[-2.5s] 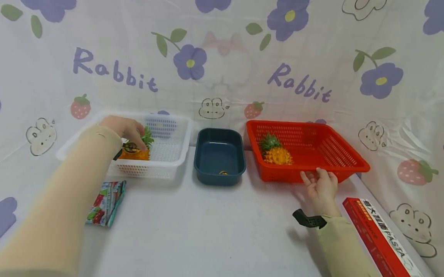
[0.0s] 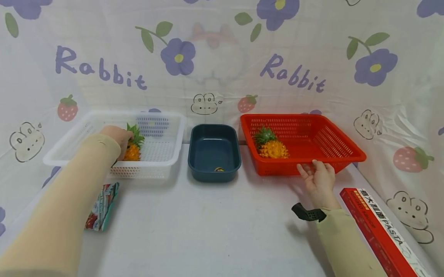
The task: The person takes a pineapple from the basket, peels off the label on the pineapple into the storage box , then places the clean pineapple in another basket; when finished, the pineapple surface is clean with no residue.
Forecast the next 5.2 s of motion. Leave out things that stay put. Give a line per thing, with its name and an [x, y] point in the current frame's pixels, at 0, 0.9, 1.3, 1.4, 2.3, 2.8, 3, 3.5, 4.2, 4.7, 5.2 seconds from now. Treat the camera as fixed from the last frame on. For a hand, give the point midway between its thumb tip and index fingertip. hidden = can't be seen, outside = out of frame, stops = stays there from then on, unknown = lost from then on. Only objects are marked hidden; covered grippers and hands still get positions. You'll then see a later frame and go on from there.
pineapple with green crown: [132, 148] [135, 147] [136, 147] [137, 147] [133, 136] [145, 131] [154, 133] [174, 155] [195, 219] [199, 228] [199, 231]
round black and gold label with white back: hidden hidden hidden hidden hidden [138, 119] [145, 122] [159, 144] [183, 208] [189, 223] [189, 223]
left hand: [138, 148] [144, 149] [143, 149] [143, 148] [145, 132] [155, 127] [162, 130] [177, 154] [194, 209] [200, 216] [201, 219]

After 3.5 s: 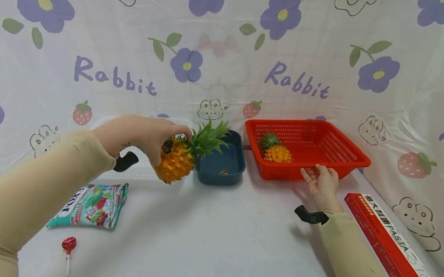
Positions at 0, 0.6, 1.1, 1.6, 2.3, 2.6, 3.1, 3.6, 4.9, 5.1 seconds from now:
pineapple with green crown: [182, 156] [201, 218] [204, 228] [204, 231] [206, 230] [206, 228] [205, 229] [209, 221] [217, 196] [218, 196]
round black and gold label with white back: [168, 145] [190, 207] [195, 221] [195, 221] [195, 221] [195, 221] [195, 221] [200, 214] [208, 189] [208, 189]
left hand: [184, 155] [200, 208] [205, 216] [207, 219] [209, 216] [202, 210] [195, 218] [201, 212] [208, 190] [208, 190]

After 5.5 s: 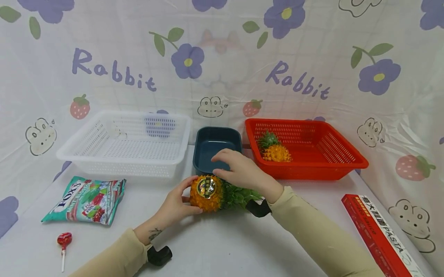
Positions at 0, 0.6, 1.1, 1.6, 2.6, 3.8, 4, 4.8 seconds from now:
round black and gold label with white back: [206, 188] [205, 189] [206, 188] [216, 150] hidden [226, 169] stops
left hand: [206, 188] [206, 188] [206, 188] [206, 188] [206, 187] [206, 187] [206, 187] [169, 167]
right hand: [218, 165] [212, 178] [213, 175] [222, 146] [236, 141] [207, 183] [206, 185] [206, 187]

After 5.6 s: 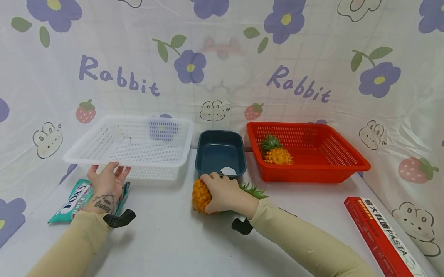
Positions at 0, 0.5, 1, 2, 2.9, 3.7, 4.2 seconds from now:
pineapple with green crown: [210, 196] [211, 198] [220, 207] [247, 214] [248, 214] [249, 216] [254, 219]
right hand: [208, 189] [206, 193] [221, 203] [248, 205] [241, 204] [247, 210] [252, 214]

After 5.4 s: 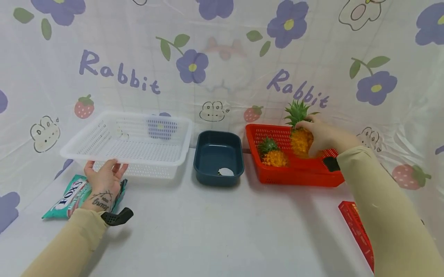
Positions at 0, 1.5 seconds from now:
pineapple with green crown: [303, 138] [309, 158]

